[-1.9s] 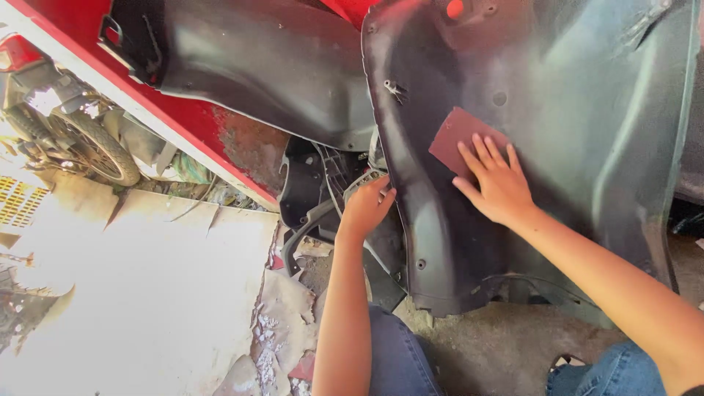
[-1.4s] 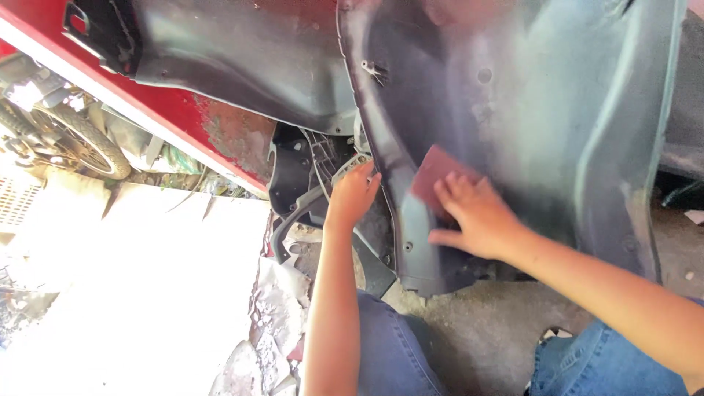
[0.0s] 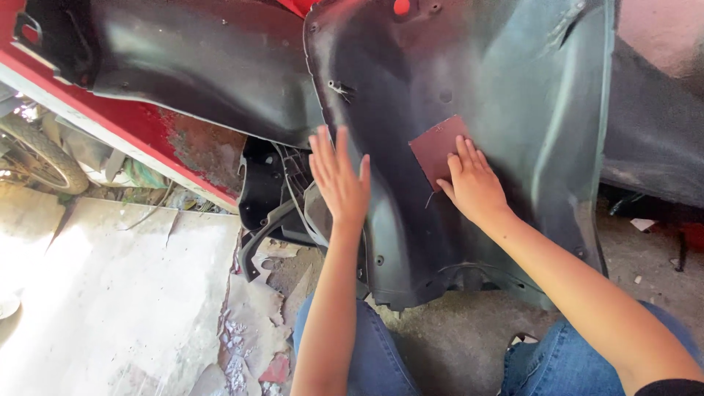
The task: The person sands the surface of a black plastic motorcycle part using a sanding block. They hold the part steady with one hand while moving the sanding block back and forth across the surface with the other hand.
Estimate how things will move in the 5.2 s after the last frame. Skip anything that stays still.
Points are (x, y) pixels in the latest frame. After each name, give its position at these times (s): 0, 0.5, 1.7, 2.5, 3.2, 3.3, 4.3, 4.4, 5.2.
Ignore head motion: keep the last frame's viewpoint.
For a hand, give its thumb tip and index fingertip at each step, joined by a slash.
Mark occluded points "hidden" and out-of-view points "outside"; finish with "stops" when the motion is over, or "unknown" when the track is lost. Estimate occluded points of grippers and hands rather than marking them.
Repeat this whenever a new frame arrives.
reddish-brown sandpaper: (443, 152) (442, 143) (395, 180) (359, 138) (373, 155) (372, 153) (366, 129) stops
wide black plastic motorcycle panel: (468, 137) (465, 128) (451, 132) (460, 127) (473, 128) (472, 127) (478, 125) stops
left hand: (366, 156)/(337, 127) (364, 152)/(321, 127) (336, 148)/(325, 124) (330, 147)/(332, 126) (347, 153)/(348, 143) stops
right hand: (440, 180)/(453, 155) (431, 177)/(422, 145) (395, 208)/(384, 177) (357, 153)/(348, 140) (364, 164)/(375, 143) (363, 157)/(374, 137) (357, 132)/(369, 112) (358, 136)/(370, 116) (359, 137)/(371, 119)

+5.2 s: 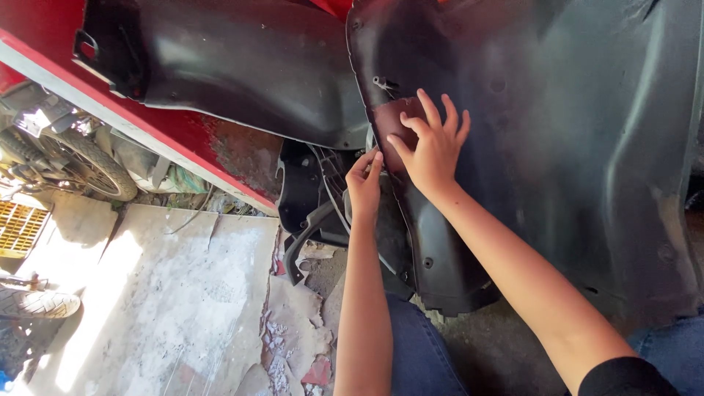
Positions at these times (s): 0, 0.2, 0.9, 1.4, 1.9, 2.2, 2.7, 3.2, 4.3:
reddish-brown sandpaper: (399, 132) (417, 163) (407, 144) (414, 148) (416, 157) (417, 174) (422, 177) (413, 166) (427, 192)
right hand: (393, 141)/(405, 123) (408, 179)/(419, 156) (400, 154)/(412, 130) (403, 156)/(416, 134) (405, 166)/(417, 145) (412, 193)/(419, 169) (415, 190)/(425, 160) (405, 179)/(415, 149) (417, 203)/(427, 175)

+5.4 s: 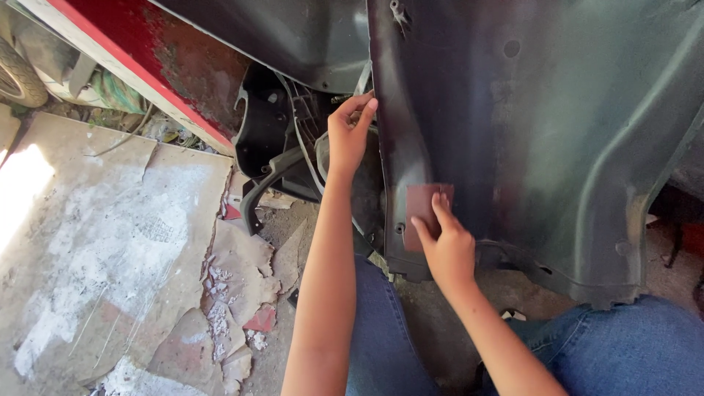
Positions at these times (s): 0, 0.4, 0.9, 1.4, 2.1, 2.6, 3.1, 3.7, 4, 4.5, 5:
reddish-brown sandpaper: (428, 216) (429, 205) (429, 208) (418, 155) (420, 192) (424, 163) (421, 190) (439, 173) (447, 173) (422, 228) (428, 213)
wide black plastic motorcycle panel: (524, 107) (527, 107) (528, 108) (525, 105) (516, 105) (519, 106) (519, 103) (526, 105) (528, 106) (530, 105) (524, 121)
right hand: (415, 217)/(436, 193) (416, 207)/(436, 182) (416, 209)/(437, 185) (402, 162)/(423, 138) (417, 205)/(404, 186) (406, 194)/(397, 168) (408, 219)/(402, 194) (425, 207)/(415, 181) (436, 205)/(425, 182) (424, 253)/(407, 238) (430, 247)/(414, 234)

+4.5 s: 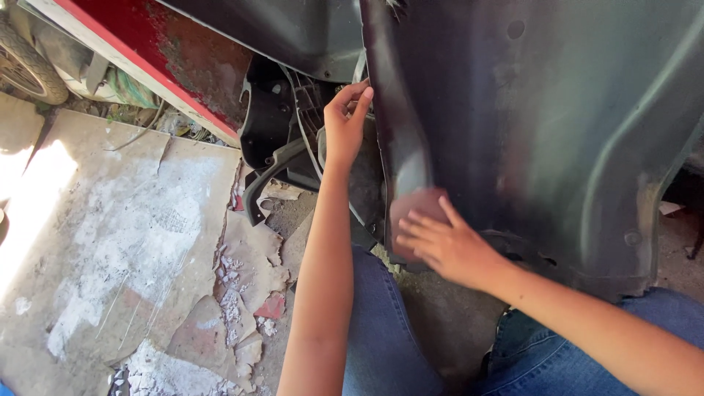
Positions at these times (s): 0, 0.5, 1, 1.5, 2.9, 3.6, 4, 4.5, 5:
reddish-brown sandpaper: (419, 222) (425, 207) (418, 217) (416, 219) (418, 211) (445, 160) (472, 141) (473, 140) (426, 136)
wide black plastic motorcycle panel: (525, 92) (519, 109) (507, 130) (503, 137) (504, 133) (514, 127) (512, 120) (518, 110) (520, 94)
left hand: (370, 90)/(372, 80) (367, 94)/(369, 84) (364, 89)/(363, 99) (365, 98)/(358, 110) (366, 90)/(369, 95) (366, 85)/(371, 87) (366, 87)/(371, 89) (366, 86)/(371, 91) (365, 91)/(369, 94)
right hand: (422, 247)/(405, 232) (427, 241)/(411, 228) (414, 256)/(406, 222) (413, 259)/(407, 226) (415, 245)/(406, 216) (430, 196)/(424, 173) (430, 185)/(445, 140) (436, 169)/(457, 132) (398, 176)/(413, 125)

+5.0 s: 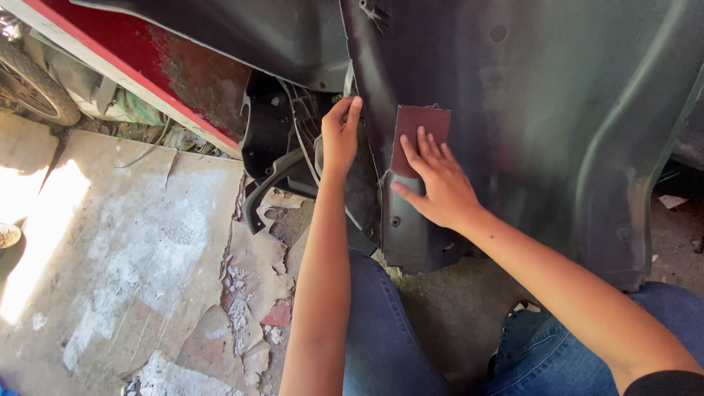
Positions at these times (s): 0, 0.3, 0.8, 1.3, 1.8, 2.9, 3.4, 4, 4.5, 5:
reddish-brown sandpaper: (420, 141) (432, 111) (394, 76) (447, 82) (467, 139) (450, 184) (469, 190) (448, 211) (502, 184) (517, 172)
wide black plastic motorcycle panel: (512, 95) (513, 91) (510, 86) (510, 86) (515, 92) (520, 107) stops
right hand: (395, 182)/(408, 131) (406, 145)/(425, 100) (378, 105)/(383, 60) (406, 128)/(421, 75) (429, 174)/(447, 134) (431, 221)/(428, 187) (454, 208)/(452, 193) (442, 232)/(442, 205) (482, 207)/(484, 179) (497, 202)/(499, 165)

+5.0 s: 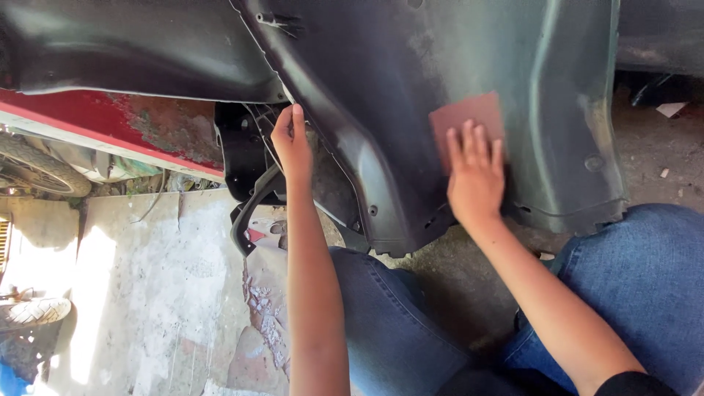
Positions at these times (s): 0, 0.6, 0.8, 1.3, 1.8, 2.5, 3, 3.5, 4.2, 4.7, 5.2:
reddish-brown sandpaper: (469, 132) (427, 128) (463, 44) outside outside (470, 23) outside outside (532, 9) (511, 29) outside
wide black plastic motorcycle panel: (453, 67) (443, 57) (441, 55) (441, 46) (436, 47) (429, 55) (429, 57) (427, 56) (426, 61) stops
right hand: (459, 167)/(449, 131) (426, 159)/(412, 127) (445, 97)/(441, 49) (423, 45)/(425, 2) (409, 49)/(418, 0) (445, 91)/(463, 31) (489, 55)/outside (495, 24)/outside (489, 86)/(512, 17) (476, 102)/(495, 37) (508, 30)/outside

